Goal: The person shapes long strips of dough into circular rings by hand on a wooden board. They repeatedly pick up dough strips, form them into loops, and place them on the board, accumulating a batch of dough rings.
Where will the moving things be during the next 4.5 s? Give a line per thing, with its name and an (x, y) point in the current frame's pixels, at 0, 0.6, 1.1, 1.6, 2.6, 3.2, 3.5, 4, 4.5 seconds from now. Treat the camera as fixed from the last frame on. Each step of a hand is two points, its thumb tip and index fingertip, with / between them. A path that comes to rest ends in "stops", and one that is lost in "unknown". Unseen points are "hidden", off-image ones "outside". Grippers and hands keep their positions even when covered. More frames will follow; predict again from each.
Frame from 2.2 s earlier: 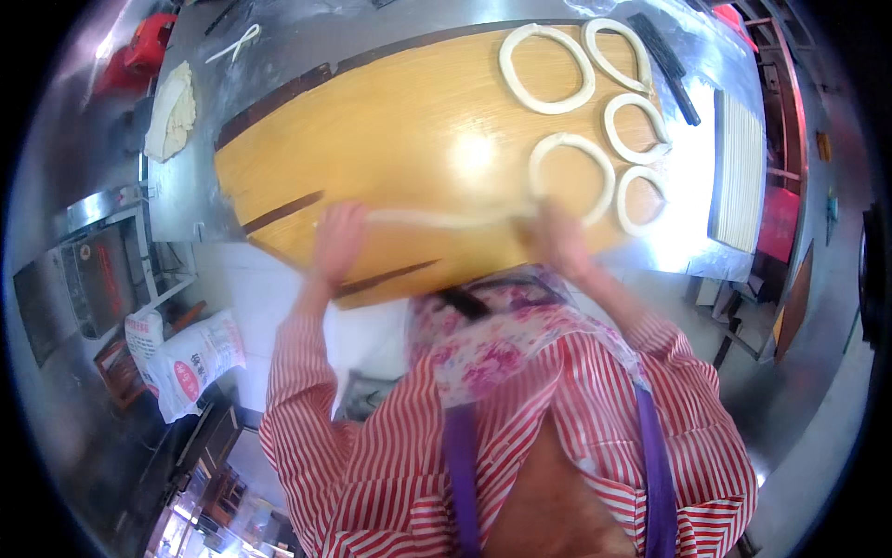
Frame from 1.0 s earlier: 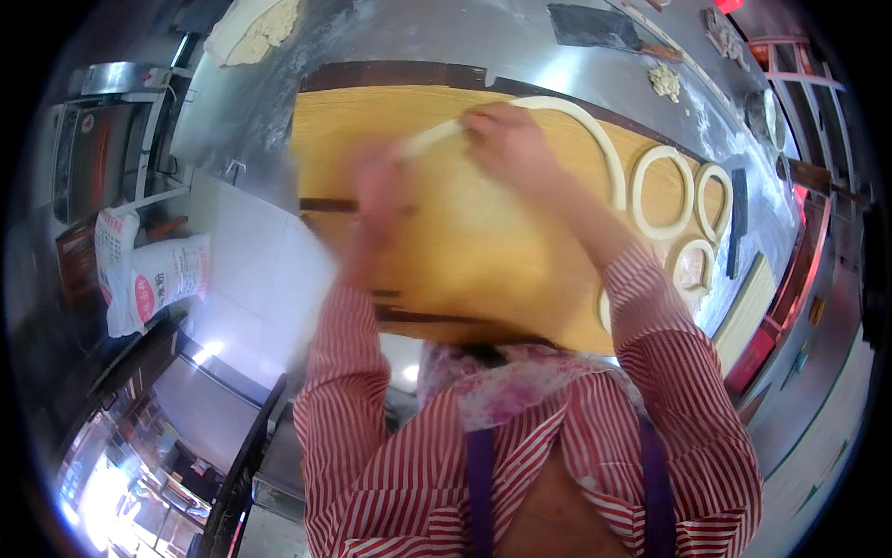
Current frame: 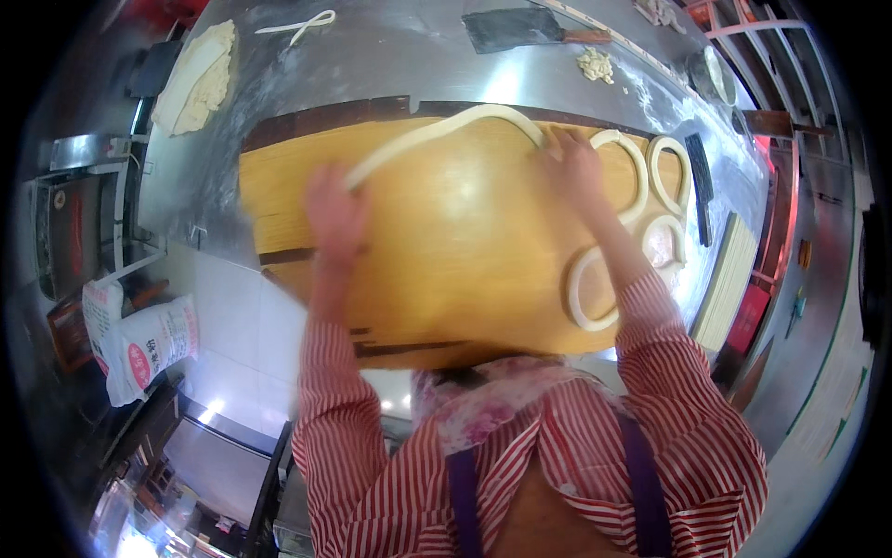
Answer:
long pale dough strip: (449, 124) (487, 116) (488, 121) (475, 109) (497, 109) (507, 109) stops
left hand: (359, 180)/(346, 166) (525, 193)/(539, 174) (532, 182)/(537, 173) (442, 127)/(445, 105) (429, 176)/(418, 162) (478, 213)/(487, 202) (468, 145)/(457, 122) (486, 179)/(492, 157) (499, 192)/(500, 179)
right hand: (535, 152)/(546, 139) (552, 214)/(557, 216) (548, 222)/(552, 220) (532, 181)/(542, 176) (538, 131)/(546, 128) (541, 199)/(535, 188) (537, 148)/(536, 135) (531, 180)/(527, 164) (512, 196)/(512, 177)

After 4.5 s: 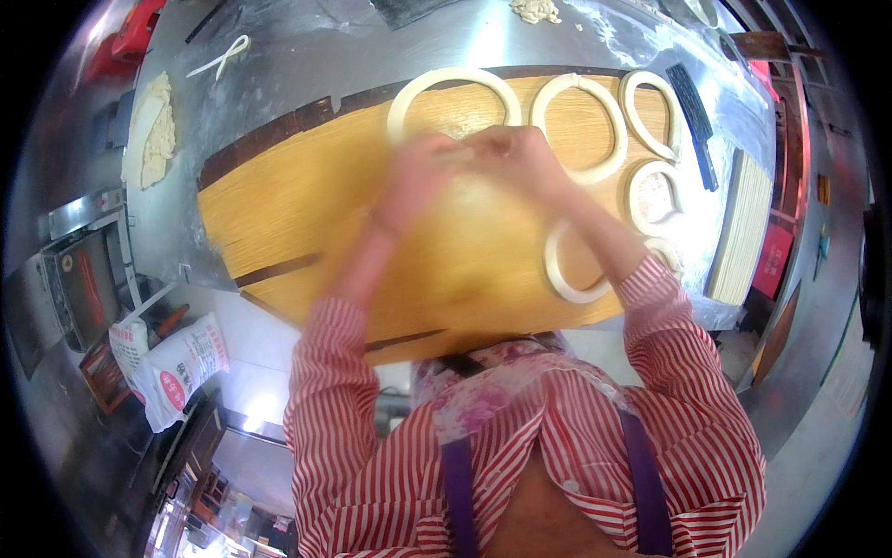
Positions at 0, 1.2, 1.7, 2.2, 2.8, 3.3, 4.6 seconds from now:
long pale dough strip: (454, 74) (447, 74) (445, 74) (444, 75) (441, 75) stops
left hand: (460, 164)/(460, 150) (475, 175)/(470, 158) (464, 163)/(458, 160) (465, 163)/(458, 164) (450, 171)/(456, 144) (452, 182)/(453, 166) (445, 178)/(448, 159)
right hand: (473, 167)/(473, 145) (493, 155)/(487, 145) (485, 154)/(484, 148) (480, 157)/(476, 149) (470, 165)/(474, 156) (485, 173)/(480, 157) (469, 171)/(469, 159)

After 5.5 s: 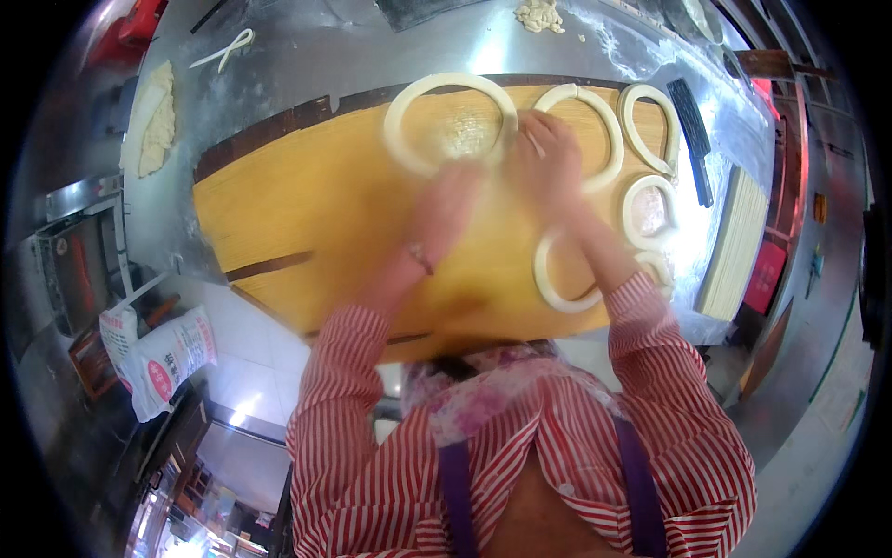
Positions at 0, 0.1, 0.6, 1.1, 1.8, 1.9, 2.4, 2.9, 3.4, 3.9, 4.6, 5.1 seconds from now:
long pale dough strip: (449, 80) (444, 80) (454, 173) (453, 193) (451, 197) (452, 196) (465, 191) (440, 131) stops
long pale dough strip: hidden hidden hidden hidden hidden hidden hidden hidden (702, 210) (685, 206) (663, 228) (438, 177)
left hand: (471, 195)/(477, 175) (471, 208)/(478, 185) (415, 107)/(405, 100) (395, 161)/(403, 134) (460, 96)/(457, 77) (451, 102)/(447, 83) (471, 168)/(470, 149) (460, 168)/(464, 140) (684, 198)/(700, 193) (675, 193)/(681, 196) (648, 201)/(644, 185) (341, 199)/(338, 179)
right hand: (520, 137)/(521, 115) (504, 118)/(507, 100) (482, 99)/(490, 85) (543, 150)/(531, 124) (507, 129)/(514, 113) (507, 128)/(515, 117) (500, 180)/(505, 171) (652, 234)/(665, 224) (659, 260)/(675, 252) (661, 267)/(671, 260) (686, 286)/(675, 272) (533, 208)/(531, 197)

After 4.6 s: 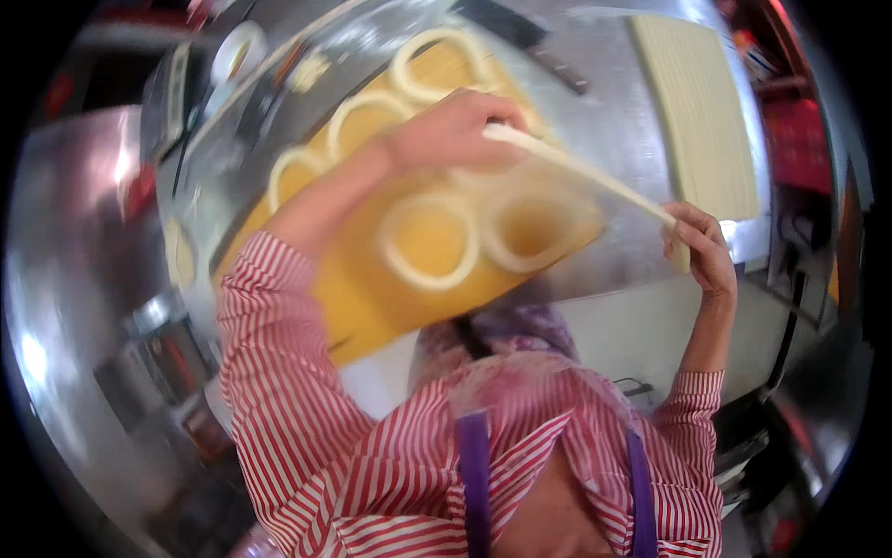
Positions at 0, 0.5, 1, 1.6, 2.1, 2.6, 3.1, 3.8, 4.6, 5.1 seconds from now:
long pale dough strip: (585, 172) (353, 244) (376, 213) (359, 237) (369, 226) (367, 223) (374, 215) (386, 209) (383, 222) (393, 206)
left hand: (520, 160)/(515, 142) (309, 289)/(304, 274) (380, 295)/(371, 280) (348, 286)/(340, 270) (410, 311)/(409, 300) (390, 286)/(391, 273) (414, 282)/(411, 268) (435, 269)/(428, 266) (415, 295)/(414, 284) (427, 267)/(421, 267)
right hand: (674, 226)/(657, 211) (430, 232)/(436, 217) (436, 245)/(441, 228) (404, 243)/(401, 228) (436, 288)/(421, 279) (389, 290)/(396, 264) (435, 275)/(415, 268) (435, 272)/(422, 261) (443, 269)/(440, 266) (444, 256)/(441, 250)

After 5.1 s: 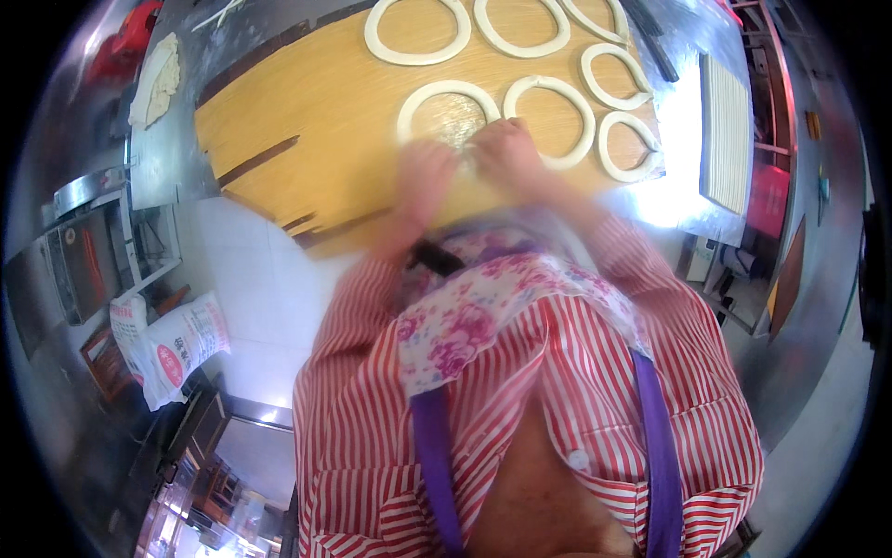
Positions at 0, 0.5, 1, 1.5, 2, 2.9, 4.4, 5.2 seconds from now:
long pale dough strip: (446, 86) (443, 85) (437, 85) (437, 84) (442, 81) (440, 79) (447, 81) (454, 193)
left hand: (457, 160)/(449, 158) (459, 162)/(453, 163) (451, 167)/(453, 149) (449, 172)/(450, 154) (455, 160)/(454, 152) (458, 164)/(456, 152) (419, 144)/(413, 133) (451, 137)/(452, 120)
right hand: (476, 155)/(474, 149) (476, 158)/(473, 154) (470, 164)/(469, 154) (475, 164)/(468, 152) (482, 151)/(477, 143) (476, 159)/(474, 150) (506, 116)/(508, 97) (481, 214)/(472, 199)

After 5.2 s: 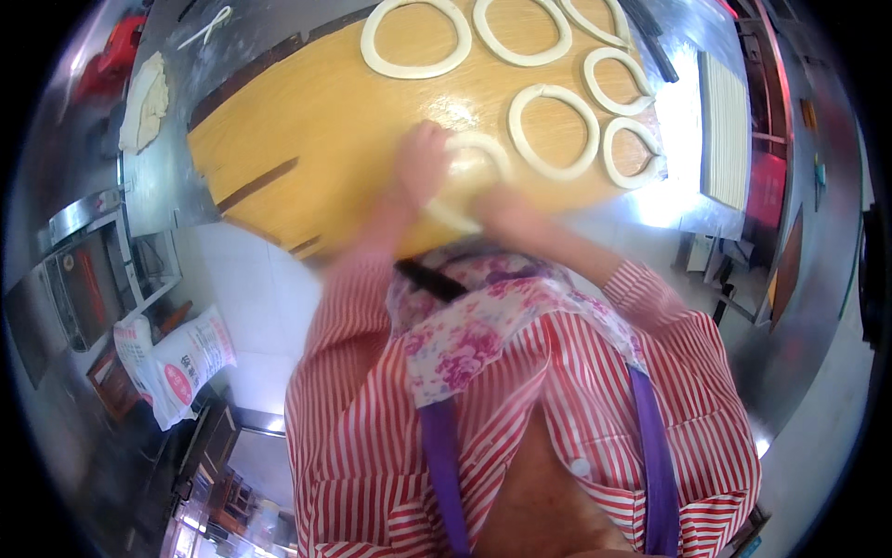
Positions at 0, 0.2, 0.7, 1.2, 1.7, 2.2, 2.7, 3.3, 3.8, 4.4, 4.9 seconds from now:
long pale dough strip: (463, 223) (467, 223) (496, 233) (501, 229) (495, 232) (489, 206) stops
long pale dough strip: hidden hidden hidden hidden hidden (648, 92) (608, 70) (609, 97) (488, 164) (350, 59) (340, 60)
left hand: (451, 151)/(450, 133) (462, 155)/(463, 138) (483, 192)/(483, 169) (482, 223)/(486, 204) (457, 175)/(454, 147) (409, 147)/(407, 118) (578, 67)/(610, 61) (593, 62)/(600, 60) (372, 187)/(378, 167) (286, 164)/(265, 136) (317, 113)/(285, 96)
right hand: (484, 228)/(474, 212) (488, 185)/(487, 164) (522, 190)/(515, 172) (535, 200)/(531, 184) (537, 171)/(544, 141) (633, 158)/(656, 155) (587, 137)/(604, 119) (627, 179)/(625, 178) (614, 184)/(603, 164) (462, 76)/(460, 59) (394, 79)/(408, 61)

